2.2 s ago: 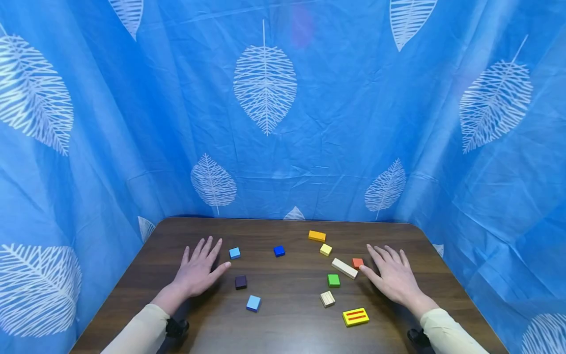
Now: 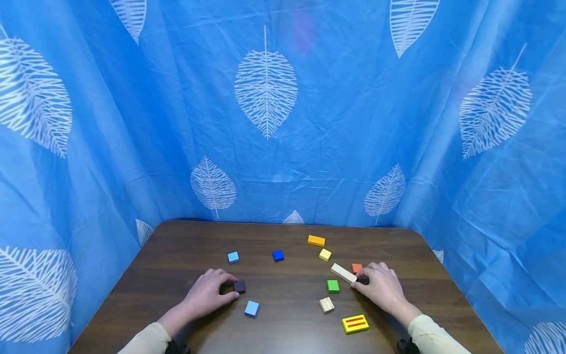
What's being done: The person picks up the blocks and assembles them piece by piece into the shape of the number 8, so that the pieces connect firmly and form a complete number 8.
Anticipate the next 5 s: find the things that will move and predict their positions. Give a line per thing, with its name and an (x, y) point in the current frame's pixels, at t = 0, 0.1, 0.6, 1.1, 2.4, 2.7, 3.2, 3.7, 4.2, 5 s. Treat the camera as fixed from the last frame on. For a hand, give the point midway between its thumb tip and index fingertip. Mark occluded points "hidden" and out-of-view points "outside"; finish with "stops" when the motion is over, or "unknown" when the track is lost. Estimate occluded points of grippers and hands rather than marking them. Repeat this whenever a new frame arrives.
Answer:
long cream wooden block: (344, 273) (344, 273) (343, 273) (343, 272) (299, 273) stops
right hand: (357, 284) (357, 284) (356, 285) (356, 283) (312, 277) stops

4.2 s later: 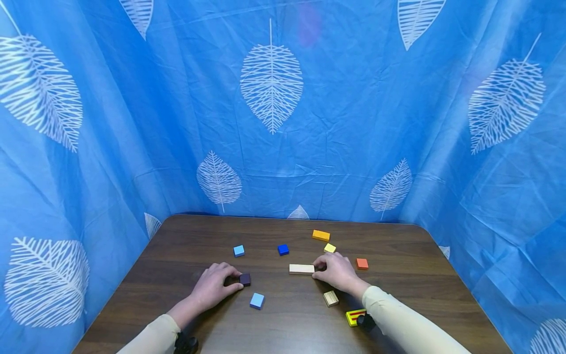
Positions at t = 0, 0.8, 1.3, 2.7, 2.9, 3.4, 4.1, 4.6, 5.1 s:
dark purple square block: (245, 279) (245, 279) (245, 279) (260, 265) (270, 261) (282, 257) stops
left hand: (243, 283) (243, 281) (243, 282) (259, 267) (268, 263) (282, 259) stops

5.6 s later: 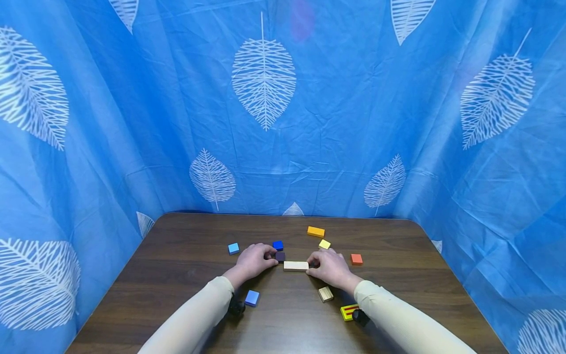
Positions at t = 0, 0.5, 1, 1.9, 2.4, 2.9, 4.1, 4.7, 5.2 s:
dark blue square block: (278, 246) (278, 246) (278, 246) (278, 246) (278, 246) (278, 245) (277, 244) (273, 236) (271, 235)
left hand: (278, 259) (276, 260) (273, 258) (272, 246) (274, 245) (276, 246) (276, 245) (272, 238) (270, 237)

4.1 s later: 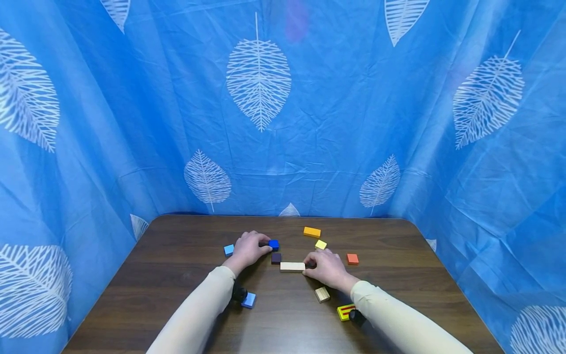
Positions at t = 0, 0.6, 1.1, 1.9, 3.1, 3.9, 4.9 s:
dark blue square block: (273, 245) (269, 237) (267, 236) (270, 264) (274, 275) stops
left hand: (272, 246) (268, 239) (266, 238) (268, 267) (273, 279) stops

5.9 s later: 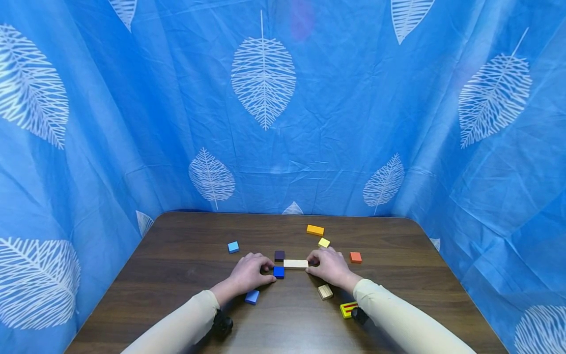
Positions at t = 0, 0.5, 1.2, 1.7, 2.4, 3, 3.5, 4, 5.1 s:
pale yellow square block: (324, 243) (324, 243) (324, 243) (324, 243) (324, 243) (323, 243) (323, 243) (321, 244) (313, 253)
right hand: (309, 269) (309, 269) (313, 265) (332, 249) (331, 248) (330, 247) (330, 248) (328, 248) (319, 256)

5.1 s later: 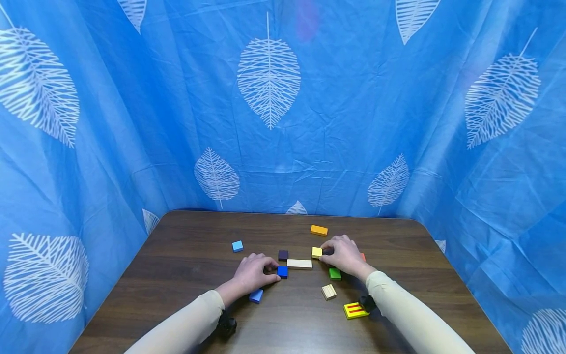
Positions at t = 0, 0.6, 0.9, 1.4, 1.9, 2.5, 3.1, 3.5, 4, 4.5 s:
right hand: (322, 256) (322, 260) (321, 260) (321, 261) (321, 261) (321, 259) (338, 240) (340, 257) (341, 275) (341, 277)

